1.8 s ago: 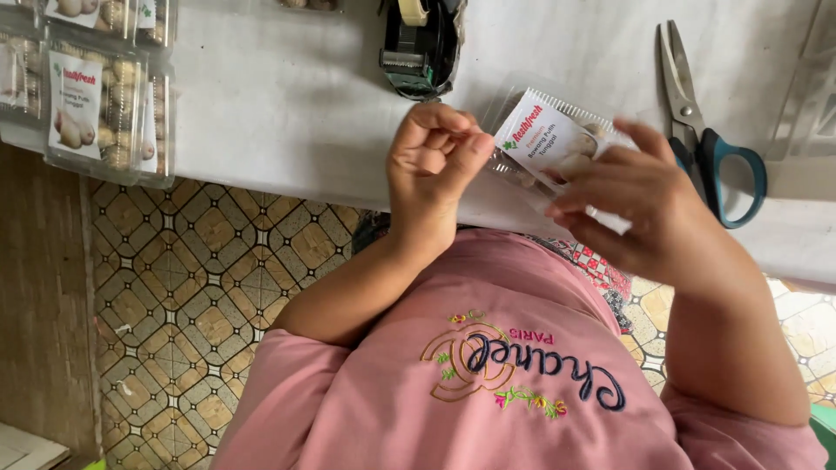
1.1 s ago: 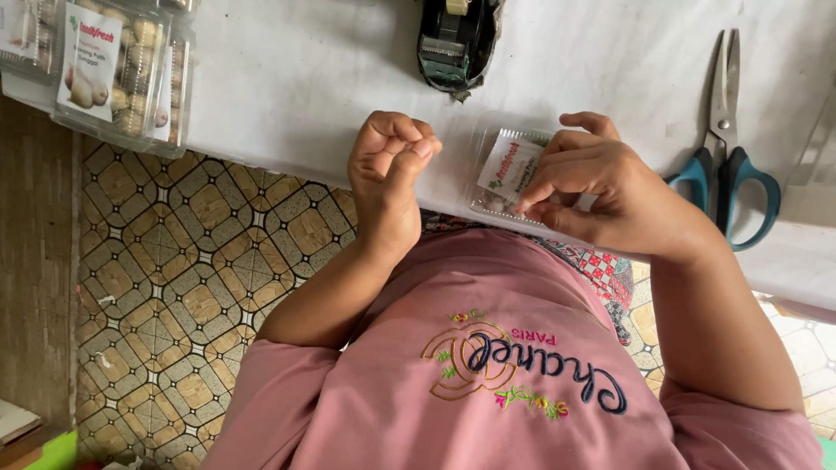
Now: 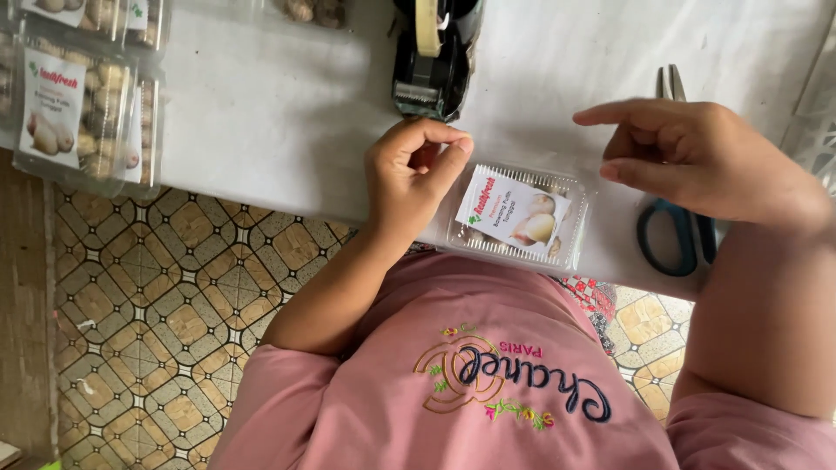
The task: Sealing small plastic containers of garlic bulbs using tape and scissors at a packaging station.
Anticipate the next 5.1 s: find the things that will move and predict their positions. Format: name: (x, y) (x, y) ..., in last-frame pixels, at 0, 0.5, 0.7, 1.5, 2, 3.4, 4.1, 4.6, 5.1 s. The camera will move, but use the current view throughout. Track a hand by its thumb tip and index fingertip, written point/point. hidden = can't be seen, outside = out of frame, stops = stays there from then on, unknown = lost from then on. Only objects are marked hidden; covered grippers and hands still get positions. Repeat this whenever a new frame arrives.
strip of clear tape: (522, 129) (527, 148) (524, 154) (521, 159) stops
right hand: (612, 172)/(580, 123) (603, 160)/(596, 164) (606, 165)/(593, 181) (602, 172)/(580, 181) (604, 172)/(579, 183) (601, 167)/(575, 173) stops

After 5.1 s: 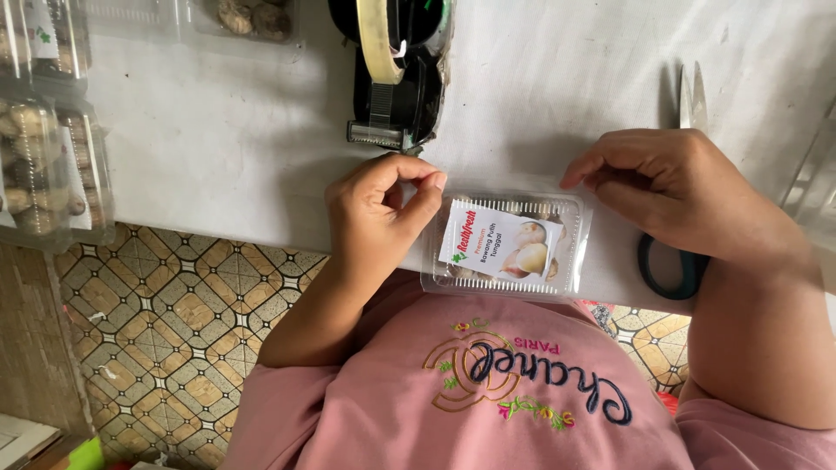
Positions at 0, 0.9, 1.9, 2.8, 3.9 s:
clear garlic container with label: (506, 243) (525, 252) (512, 244) (505, 247) (509, 261)
strip of clear tape: (503, 180) (540, 187) (541, 177) (520, 181) (538, 174)
left hand: (436, 174)/(433, 183) (511, 242)/(498, 209) (519, 208)/(520, 173) (503, 217)/(494, 172) (498, 192)/(496, 164)
right hand: (597, 183)/(568, 191) (599, 177)/(584, 180) (621, 171)/(583, 173) (549, 170)/(580, 179) (600, 154)/(580, 152)

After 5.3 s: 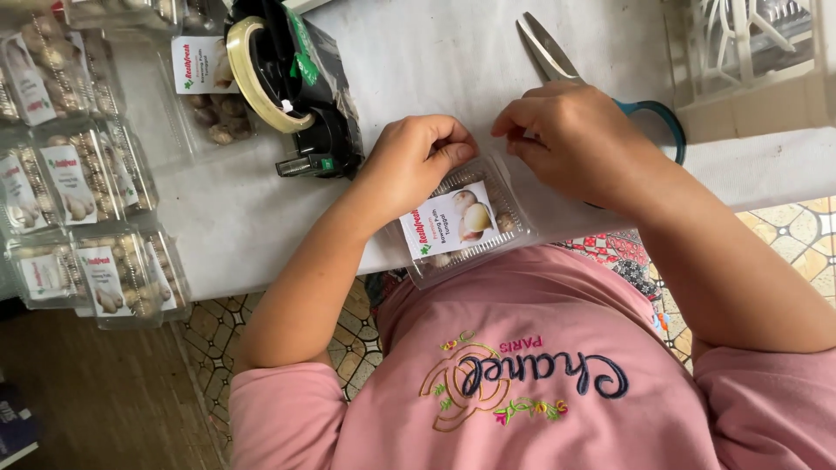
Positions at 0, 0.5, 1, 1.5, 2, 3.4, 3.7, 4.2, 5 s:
clear garlic container with label: (460, 219) (458, 219) (458, 218) (459, 218) (458, 218) (457, 217) (459, 216) (470, 210) (481, 202)
strip of clear tape: (483, 141) hidden hidden hidden hidden (471, 146) (470, 145) (450, 162) (453, 159)
left hand: (468, 152)/(473, 156) (465, 151)/(479, 145) (461, 148)/(475, 145) (461, 150)/(476, 146) (461, 149)/(477, 143) (463, 146)/(472, 149) (463, 145)/(471, 151) (397, 188)/(408, 179) (402, 188)/(412, 179)
right hand: (515, 142)/(500, 129) (546, 123)/(526, 126) (519, 98)/(533, 105) (512, 125)/(494, 127) (519, 126)/(489, 136) (488, 127)/(494, 134) (482, 134)/(490, 139) (499, 128)/(506, 131) (505, 118)/(512, 129)

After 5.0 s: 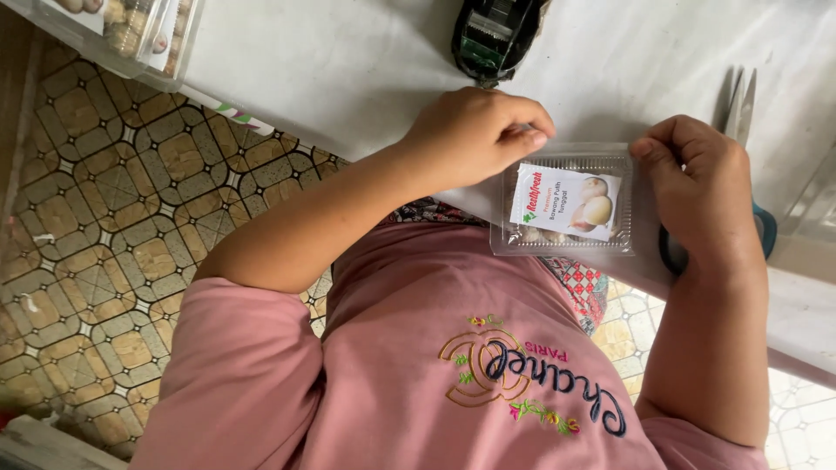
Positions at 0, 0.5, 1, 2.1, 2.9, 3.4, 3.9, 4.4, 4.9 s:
clear garlic container with label: (564, 201) (566, 197) (570, 177) (560, 158) (628, 166) stops
blue-handled scissors: (729, 163) (729, 163) (729, 163) (723, 184) (767, 99) stops
left hand: (539, 139)/(544, 138) (533, 149)/(496, 156) (506, 133)/(474, 136) (519, 196)/(524, 159) (487, 58)/(464, 16) (522, 179)/(530, 174) (495, 203)/(482, 210) (493, 229)/(496, 174) (481, 270)/(511, 197)
right hand: (646, 146)/(645, 160) (643, 142)/(642, 155) (798, 111)/(752, 139) (671, 240)/(718, 205) (506, 8)/(519, 23) (538, 157)/(522, 144) (498, 216)/(490, 202) (494, 255)/(486, 250) (472, 294)/(479, 292)

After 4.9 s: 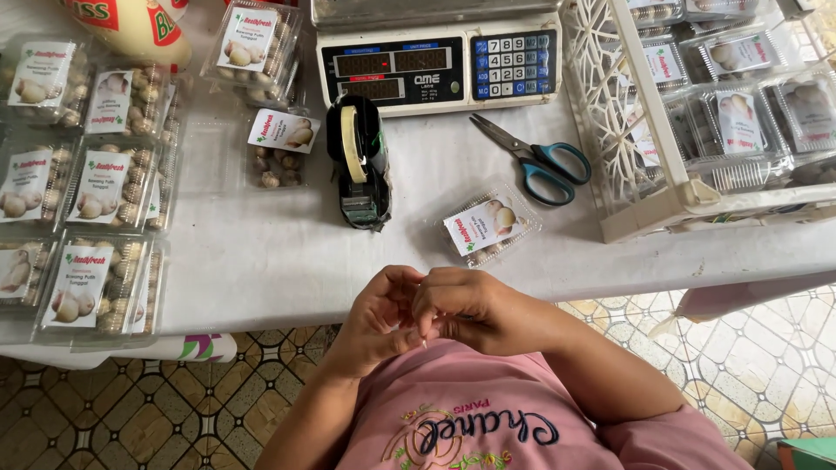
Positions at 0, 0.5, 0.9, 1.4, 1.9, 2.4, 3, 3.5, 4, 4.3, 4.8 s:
left hand: (430, 335)/(424, 279) (432, 306)/(416, 303) (425, 328)/(415, 316) (417, 321)/(416, 314) (414, 319)/(404, 319) (418, 324)/(425, 316) (416, 315)/(419, 309) (414, 337)/(421, 337) (419, 326)/(417, 328) (424, 339)/(414, 336) (429, 329)/(425, 328)
right hand: (414, 336)/(420, 334) (422, 306)/(425, 309) (424, 305)/(423, 316) (423, 305)/(419, 312) (430, 319)/(415, 314) (423, 307)/(417, 315) (413, 311)/(405, 312) (417, 332)/(414, 338) (422, 324)/(411, 320) (425, 330)/(420, 329) (423, 312)/(440, 322)

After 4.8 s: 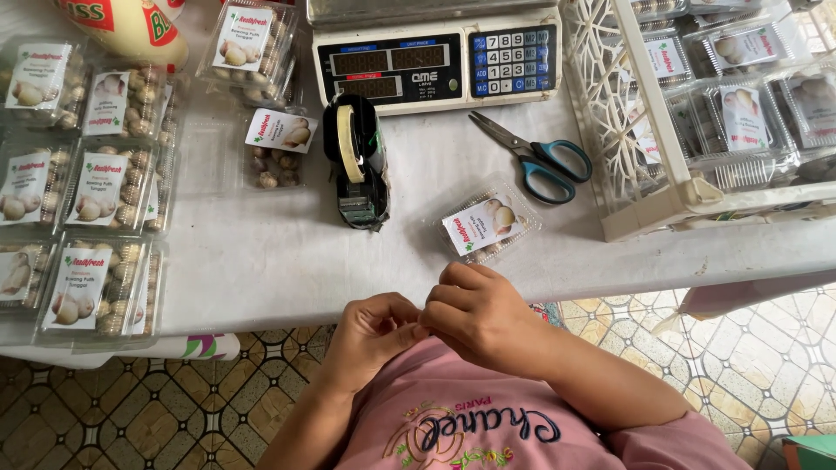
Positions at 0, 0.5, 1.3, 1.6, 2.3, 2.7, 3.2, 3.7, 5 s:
left hand: (427, 331)/(424, 330) (428, 330)/(422, 334) (426, 326)/(419, 331) (422, 331)/(416, 323) (398, 317)/(419, 314) (414, 326)/(424, 319) (413, 319)/(409, 318) (335, 239)/(340, 252) (359, 214)/(346, 204)
right hand: (420, 315)/(438, 324) (423, 319)/(421, 331) (420, 318)/(421, 328) (421, 318)/(411, 319) (428, 310)/(415, 306) (429, 311)/(423, 315) (431, 317)/(444, 315) (420, 283)/(415, 267) (374, 282)/(379, 292)

